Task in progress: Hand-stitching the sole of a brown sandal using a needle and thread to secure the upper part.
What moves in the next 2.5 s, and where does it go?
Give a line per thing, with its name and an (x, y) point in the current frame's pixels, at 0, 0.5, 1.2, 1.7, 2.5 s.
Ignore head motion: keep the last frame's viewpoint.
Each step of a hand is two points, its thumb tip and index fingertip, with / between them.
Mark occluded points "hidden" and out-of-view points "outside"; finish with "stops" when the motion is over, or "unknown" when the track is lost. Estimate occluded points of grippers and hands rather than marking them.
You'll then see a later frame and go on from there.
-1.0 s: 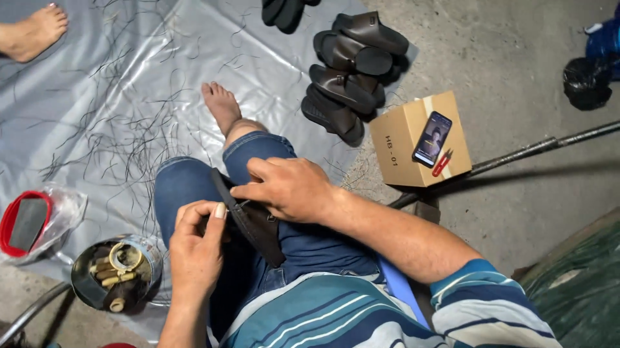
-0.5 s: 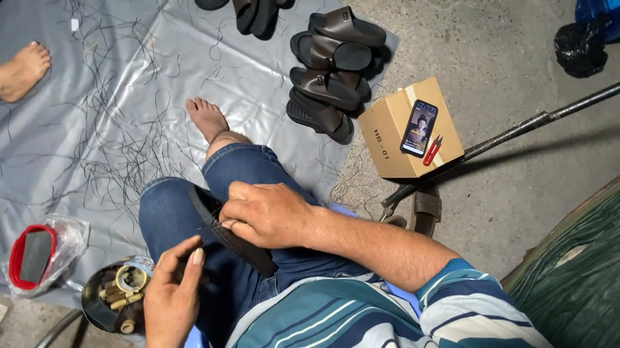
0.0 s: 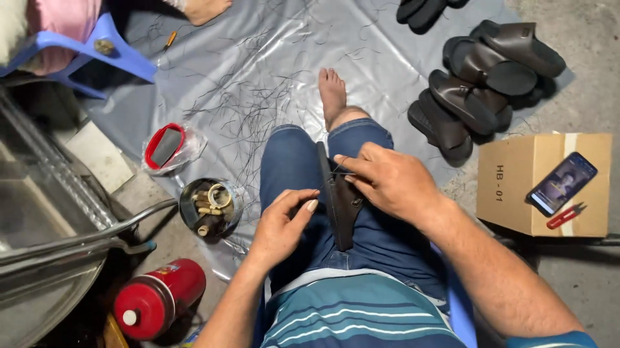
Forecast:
left hand: (314, 204)/(318, 192) (311, 206)/(317, 196) (312, 207)/(318, 197) (310, 209)/(316, 199) (326, 219)/(313, 183)
right hand: (350, 179)/(338, 161) (344, 179)/(333, 162) (342, 166)/(335, 159) (338, 179)/(336, 173) (347, 188)/(347, 194)

